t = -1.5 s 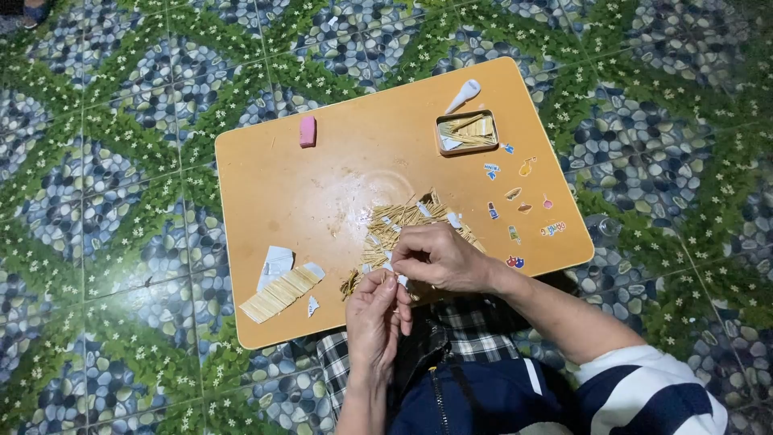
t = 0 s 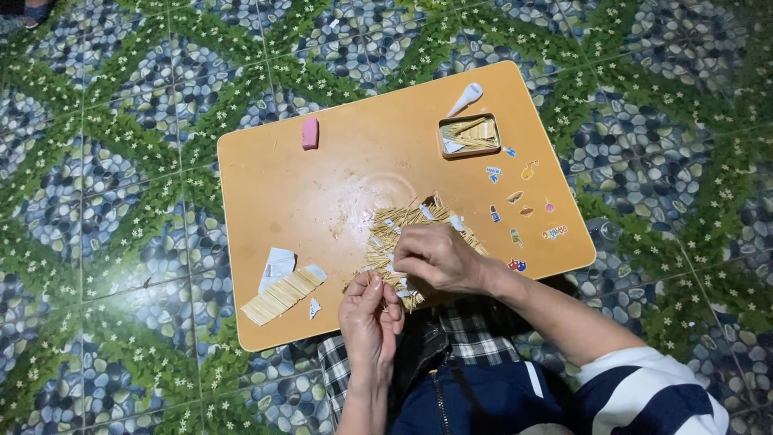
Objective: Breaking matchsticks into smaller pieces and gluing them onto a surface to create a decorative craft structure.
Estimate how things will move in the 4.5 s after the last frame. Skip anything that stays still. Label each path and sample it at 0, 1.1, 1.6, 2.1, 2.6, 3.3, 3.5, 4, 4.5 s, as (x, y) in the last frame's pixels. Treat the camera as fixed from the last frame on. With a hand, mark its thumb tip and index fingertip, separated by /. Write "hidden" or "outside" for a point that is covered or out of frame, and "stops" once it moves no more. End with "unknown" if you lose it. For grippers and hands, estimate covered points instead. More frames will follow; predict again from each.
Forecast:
left hand: (374, 278)/(377, 275) (355, 282)/(359, 278) (358, 284)/(361, 277) (361, 283)/(362, 277) (361, 283)/(363, 277) (362, 281)/(364, 275) (362, 280)/(365, 275) (380, 282)/(385, 275) (360, 281)/(364, 274)
right hand: (398, 262)/(406, 267) (404, 239)/(417, 250) (402, 244)/(411, 250) (395, 248)/(404, 252) (398, 243)/(410, 252) (393, 244)/(408, 252) (385, 251)/(412, 245) (390, 277)/(393, 273) (406, 246)/(414, 246)

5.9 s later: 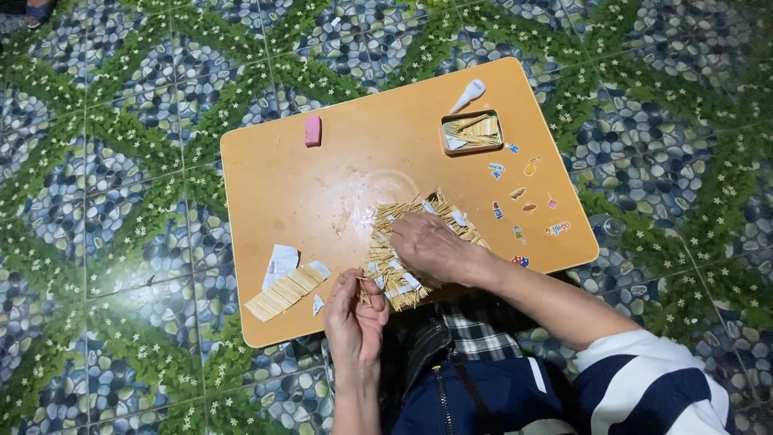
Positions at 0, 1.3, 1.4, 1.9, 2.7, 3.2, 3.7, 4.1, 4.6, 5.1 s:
bunch of broken matchstick pieces: (365, 297) (394, 279) (395, 279) (396, 281) (393, 280) (400, 277) (417, 280) stops
left hand: (349, 280)/(356, 273) (377, 270)/(384, 262) (377, 269)/(386, 261) (384, 271)/(387, 259) (373, 272)/(390, 255) (384, 273)/(398, 255) (404, 274)/(407, 259) (396, 270)/(410, 260) (403, 272)/(417, 255) (399, 274)/(422, 256)
right hand: (401, 243)/(411, 250) (407, 265)/(408, 267) (409, 265)/(410, 267) (407, 267)/(409, 267) (407, 287)/(408, 282) (418, 274)/(418, 275) (482, 204)/(482, 204) (463, 240)/(465, 241) (426, 277)/(423, 273) (436, 276)/(431, 273)

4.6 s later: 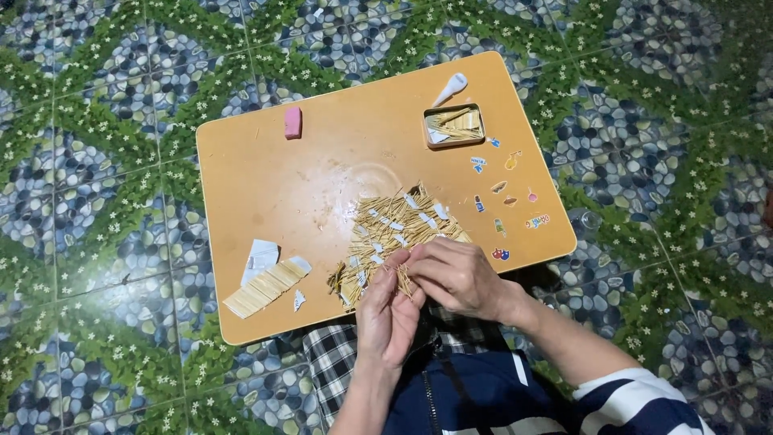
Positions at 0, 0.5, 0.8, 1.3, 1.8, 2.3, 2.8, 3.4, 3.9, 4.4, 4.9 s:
bunch of broken matchstick pieces: (405, 282) (407, 283) (404, 281) (408, 291) (401, 297) (398, 299) (402, 302) (401, 303) (366, 300) (379, 296) (399, 291)
left hand: (391, 271)/(404, 254) (386, 272)/(410, 254) (388, 275)/(409, 254) (390, 275)/(408, 254) (381, 272)/(398, 253) (379, 278)/(400, 252) (382, 279)/(400, 249) (386, 278)/(403, 248) (341, 272)/(343, 241) (344, 267)/(363, 248) (352, 269)/(388, 246)
right hand: (415, 275)/(412, 272) (424, 275)/(420, 271) (419, 286)/(420, 282) (422, 289)/(421, 285) (431, 289)/(423, 286) (414, 294)/(417, 291) (412, 288)/(408, 287) (413, 291)/(413, 290) (466, 217)/(469, 220) (429, 271)/(428, 270) (416, 280)/(410, 274)

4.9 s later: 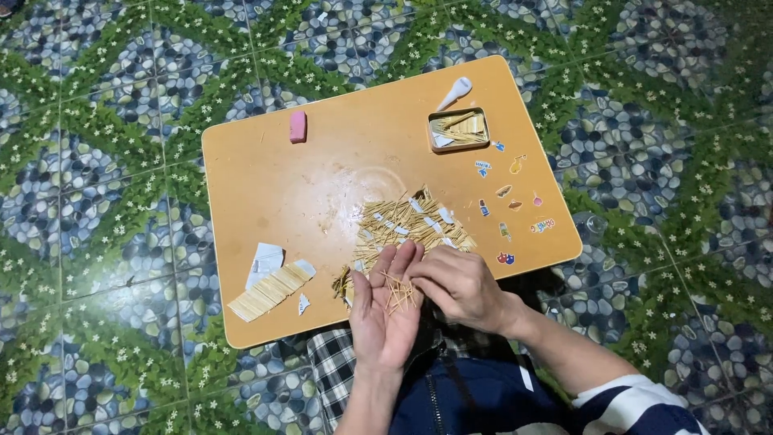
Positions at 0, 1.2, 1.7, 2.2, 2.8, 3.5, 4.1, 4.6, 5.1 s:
bunch of broken matchstick pieces: (401, 292) hidden (408, 253) (393, 271) (403, 286) (406, 291) (416, 295) (427, 297) (439, 311)
left hand: (354, 271)/(390, 248) (419, 257)/(426, 235) (343, 276)/(345, 228) (359, 250)/(378, 221) (372, 262)/(401, 236) (383, 268)/(418, 243) (381, 271)/(416, 250) (414, 280)/(434, 273) (435, 292)/(442, 286)
right hand: (418, 282)/(412, 276) (447, 251)/(421, 231) (431, 219)/(400, 215) (449, 240)/(368, 224) (432, 286)/(426, 280) (415, 307)/(416, 305) (438, 289)/(436, 290) (442, 274)/(438, 275) (444, 283)/(444, 284)

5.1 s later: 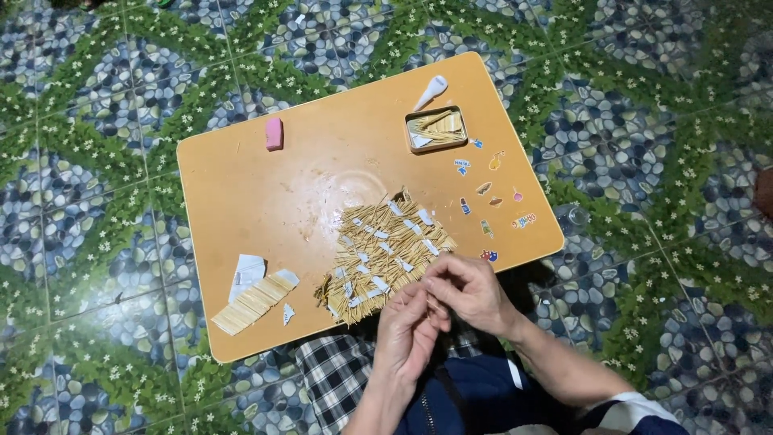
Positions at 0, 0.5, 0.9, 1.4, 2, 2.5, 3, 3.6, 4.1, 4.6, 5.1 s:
bunch of broken matchstick pieces: (427, 312) (438, 324) (420, 318) hidden hidden hidden hidden hidden hidden hidden hidden
single short matchstick piece: (422, 284) (428, 293) (407, 275) hidden hidden hidden hidden hidden hidden hidden hidden
left hand: (422, 293)/(429, 287) (426, 308)/(431, 304) (404, 296)/(414, 286) (404, 291)/(415, 290) (405, 292)/(417, 297) (406, 293)/(417, 299) (406, 293)/(417, 298) (408, 294)/(417, 288) (407, 294)/(418, 288) (408, 292)/(418, 285) (408, 291)/(418, 296)
right hand: (429, 284)/(429, 286) (442, 289)/(442, 289) (416, 271)/(414, 272) (409, 272)/(413, 274) (405, 272)/(415, 276) (406, 274)/(417, 278) (406, 271)/(418, 277) (407, 267)/(402, 262) (404, 267)/(413, 267) (408, 265)/(415, 264) (404, 270)/(415, 274)

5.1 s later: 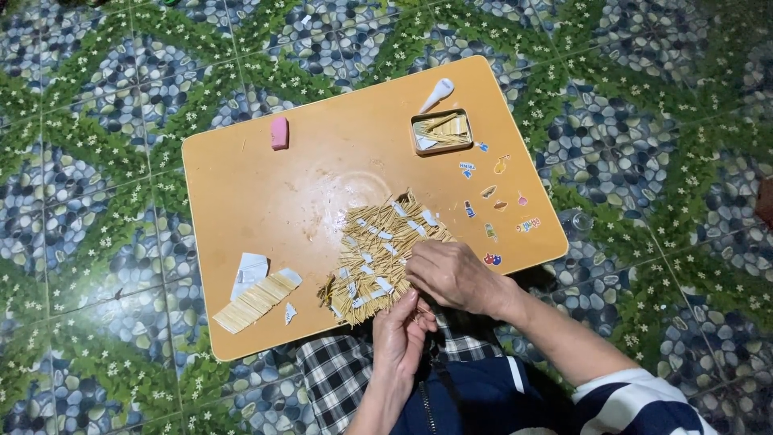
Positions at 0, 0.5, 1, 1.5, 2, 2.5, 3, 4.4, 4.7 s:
right hand: (408, 271)/(419, 275) (408, 272)/(419, 275) (431, 284)/(431, 277) (420, 265)/(413, 260) (415, 267)/(414, 263) (417, 266)/(420, 267) (416, 265)/(425, 269) (412, 269)/(427, 271) (420, 271)/(424, 264)

